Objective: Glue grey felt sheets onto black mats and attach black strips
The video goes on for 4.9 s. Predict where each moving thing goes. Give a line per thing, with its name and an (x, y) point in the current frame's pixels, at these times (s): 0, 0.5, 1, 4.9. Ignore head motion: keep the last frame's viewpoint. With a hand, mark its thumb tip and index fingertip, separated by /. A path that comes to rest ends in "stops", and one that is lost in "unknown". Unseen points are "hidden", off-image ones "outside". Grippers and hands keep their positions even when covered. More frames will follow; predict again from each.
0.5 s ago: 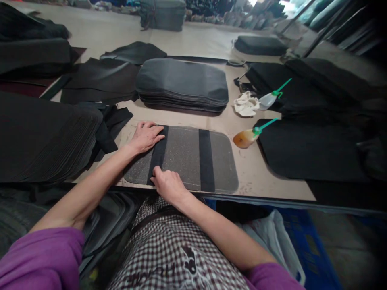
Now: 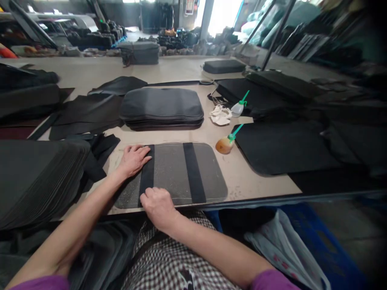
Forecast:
black lining sheet with printed lettering: (275, 147) (275, 147) (285, 146) (161, 176)
left hand: (151, 157)/(151, 150) (148, 162)/(151, 151) (153, 153)/(154, 142) unknown
right hand: (145, 201)/(146, 203) (151, 243)/(151, 220) (264, 172)/(260, 161) (217, 169)/(223, 175)

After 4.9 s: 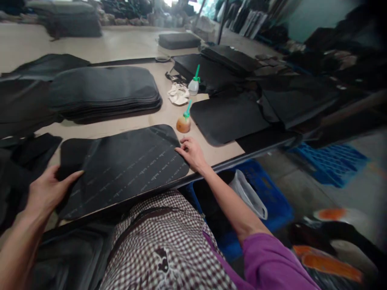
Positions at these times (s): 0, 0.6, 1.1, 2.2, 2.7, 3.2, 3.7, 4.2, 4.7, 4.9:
black lining sheet with printed lettering: (124, 168) (134, 165) (134, 165) (131, 164) (128, 167) (126, 167) (135, 164) stops
right hand: (178, 149)/(184, 152) (177, 151)/(185, 152) (177, 150)/(185, 152) (178, 149)/(184, 153) (180, 147)/(184, 152) (181, 150)/(172, 142) (179, 149)/(172, 146) (156, 142)/(160, 130) (157, 165)/(160, 146) (159, 160)/(161, 146)

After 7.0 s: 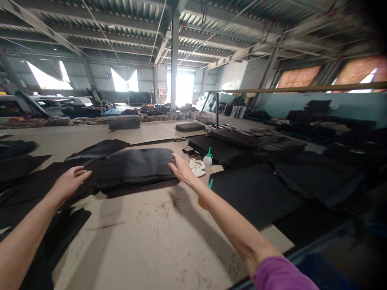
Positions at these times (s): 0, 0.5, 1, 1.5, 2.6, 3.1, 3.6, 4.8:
plain black mat: hidden outside outside outside (122, 281) (151, 267) (144, 260) (144, 260)
amber glue bottle with green nozzle: (204, 201) (204, 201) (204, 201) (204, 201) (204, 201) (204, 201) (205, 200) outside
left hand: (91, 171)/(85, 169) outside outside outside (36, 268)/(40, 244) (105, 255)/(98, 230) (145, 287)/(147, 248) (139, 286)/(138, 258)
right hand: (170, 164)/(170, 156) (200, 238)/(199, 230) (199, 240)/(198, 232) (199, 239)/(197, 233) (204, 240)/(199, 226) (205, 237)/(212, 221) (200, 203)/(208, 193) outside

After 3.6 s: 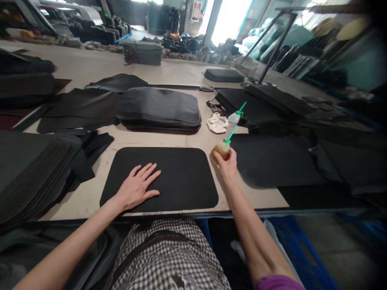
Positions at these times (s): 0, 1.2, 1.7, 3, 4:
amber glue bottle with green nozzle: (221, 153) (111, 196) (121, 166) (224, 164) (199, 217)
left hand: (157, 192)/(160, 172) (153, 191)/(153, 177) (157, 195)/(155, 179) (156, 193)/(158, 177) (145, 183)/(148, 169)
right hand: (215, 153)/(227, 148) (116, 203)/(108, 189) (125, 171)/(119, 158) (224, 170)/(223, 156) (196, 223)/(200, 205)

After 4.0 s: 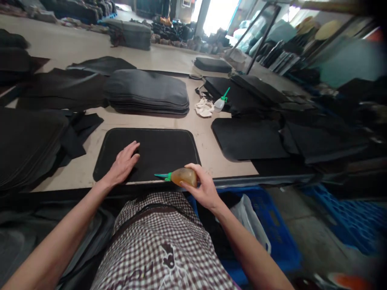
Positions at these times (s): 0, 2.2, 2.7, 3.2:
amber glue bottle with green nozzle: (184, 177) hidden hidden (210, 143)
left hand: (137, 156)/(139, 145) outside unknown

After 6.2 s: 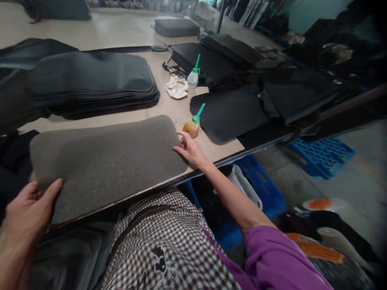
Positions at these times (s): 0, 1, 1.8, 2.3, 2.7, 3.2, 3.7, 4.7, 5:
amber glue bottle with green nozzle: (191, 129) (191, 129) (191, 129) (191, 129) (193, 128) (167, 121) (88, 170) (89, 135) (89, 137)
grey felt sheet: (112, 165) (130, 162) (126, 163) stops
left hand: (67, 181)/(60, 180) (74, 183)/(62, 176) (100, 171)/(92, 153) (115, 169)/(109, 150) (116, 168)/(109, 150) (116, 167)/(108, 150) (129, 173)/(118, 158) (126, 173)/(117, 156) (125, 173)/(117, 157)
right hand: (177, 148)/(178, 133) (174, 151)/(172, 149) (154, 152)/(150, 141) (156, 144)/(162, 131) (190, 134)/(203, 127) (158, 131)/(163, 112) (68, 182)/(67, 162) (66, 143)/(76, 128) (64, 146)/(76, 130)

